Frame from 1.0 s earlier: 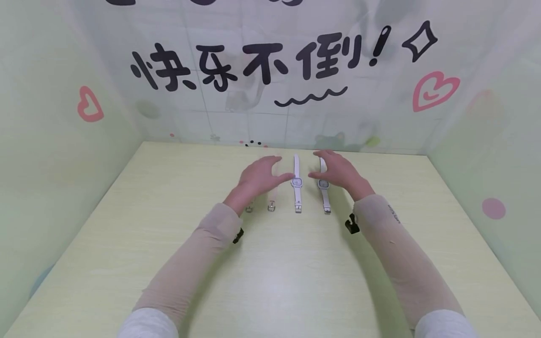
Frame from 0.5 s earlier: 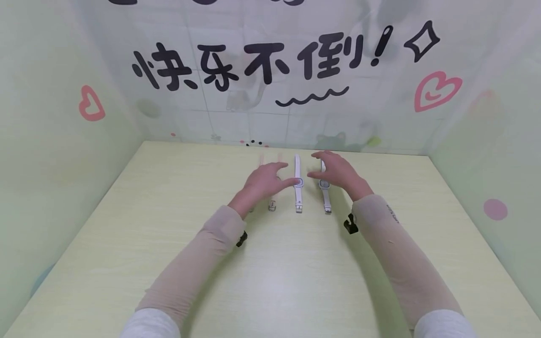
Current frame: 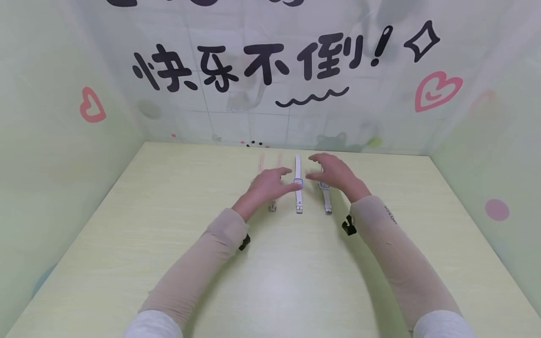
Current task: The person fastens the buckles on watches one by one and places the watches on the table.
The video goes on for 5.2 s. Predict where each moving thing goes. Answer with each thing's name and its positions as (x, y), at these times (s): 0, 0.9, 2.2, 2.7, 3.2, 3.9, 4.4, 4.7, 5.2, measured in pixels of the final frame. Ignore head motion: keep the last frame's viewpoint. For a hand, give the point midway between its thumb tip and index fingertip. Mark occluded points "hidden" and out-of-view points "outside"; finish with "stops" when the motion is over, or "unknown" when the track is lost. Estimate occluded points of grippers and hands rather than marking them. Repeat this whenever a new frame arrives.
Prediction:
left hand: (289, 177) (292, 190) (290, 199) (290, 199) (289, 200) (289, 201) (290, 201) (290, 199) (288, 192)
right hand: (301, 167) (297, 170) (295, 169) (293, 170) (291, 172) (292, 167) (293, 165) (294, 162) (294, 156)

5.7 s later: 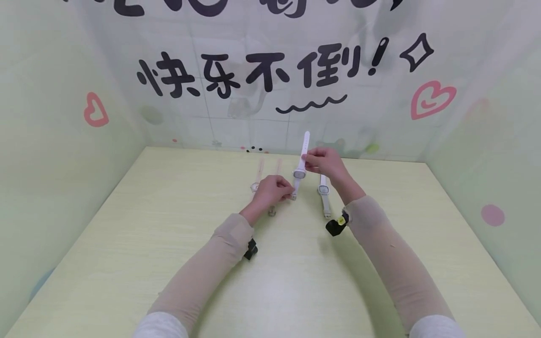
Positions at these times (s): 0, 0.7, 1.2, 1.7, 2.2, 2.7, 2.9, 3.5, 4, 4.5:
left hand: (285, 189) (285, 184) (283, 182) (279, 175) (277, 170) (270, 165) (268, 164) (263, 159) stops
right hand: (296, 157) (294, 155) (292, 156) (291, 161) (297, 159) (300, 159) (298, 162) (293, 165) stops

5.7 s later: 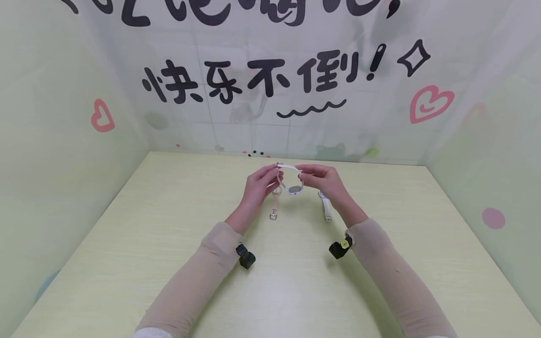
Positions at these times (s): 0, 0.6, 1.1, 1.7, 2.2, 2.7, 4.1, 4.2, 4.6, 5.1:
white square-faced watch: (295, 189) (295, 190) (293, 193) (296, 196) (295, 197) (294, 195) (291, 192) (290, 193) (288, 193) (284, 194)
left hand: (271, 168) (275, 171) (279, 174) (280, 177) (277, 177) (275, 176) (271, 169) (272, 168) (274, 176) (281, 180)
right hand: (290, 172) (290, 173) (283, 172) (280, 175) (281, 178) (283, 180) stops

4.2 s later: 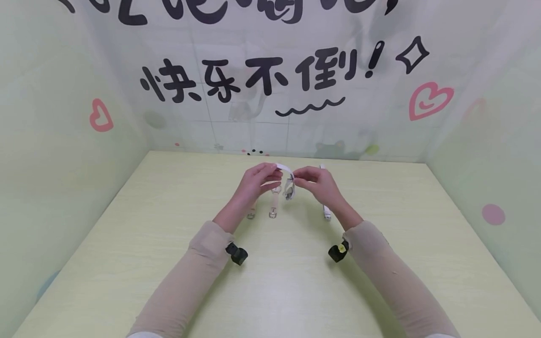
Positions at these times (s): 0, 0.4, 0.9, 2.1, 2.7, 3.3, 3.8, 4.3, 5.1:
white square-faced watch: (289, 192) (287, 191) (283, 193) (280, 192) stops
left hand: (270, 167) (273, 175) (279, 179) stops

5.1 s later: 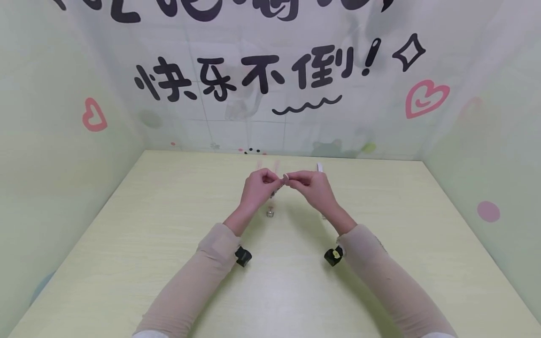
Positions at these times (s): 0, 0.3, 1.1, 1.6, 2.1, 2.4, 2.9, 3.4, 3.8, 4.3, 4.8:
right hand: (278, 179) (279, 180) (280, 178) (281, 173) (277, 174) (276, 174) (278, 174) (281, 175) (283, 173) (282, 164) (276, 168)

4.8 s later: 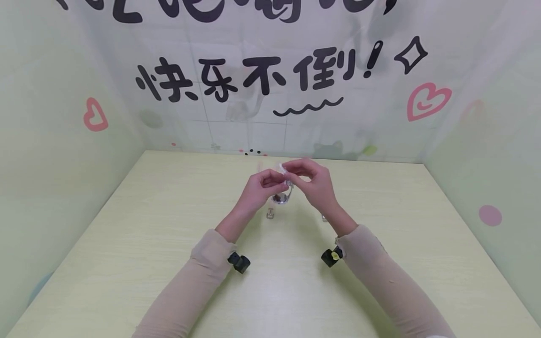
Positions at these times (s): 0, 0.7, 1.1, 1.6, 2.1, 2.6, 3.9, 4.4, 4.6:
right hand: (277, 170) (281, 170) (282, 171) (282, 175) (282, 178) (283, 179) (284, 182) stops

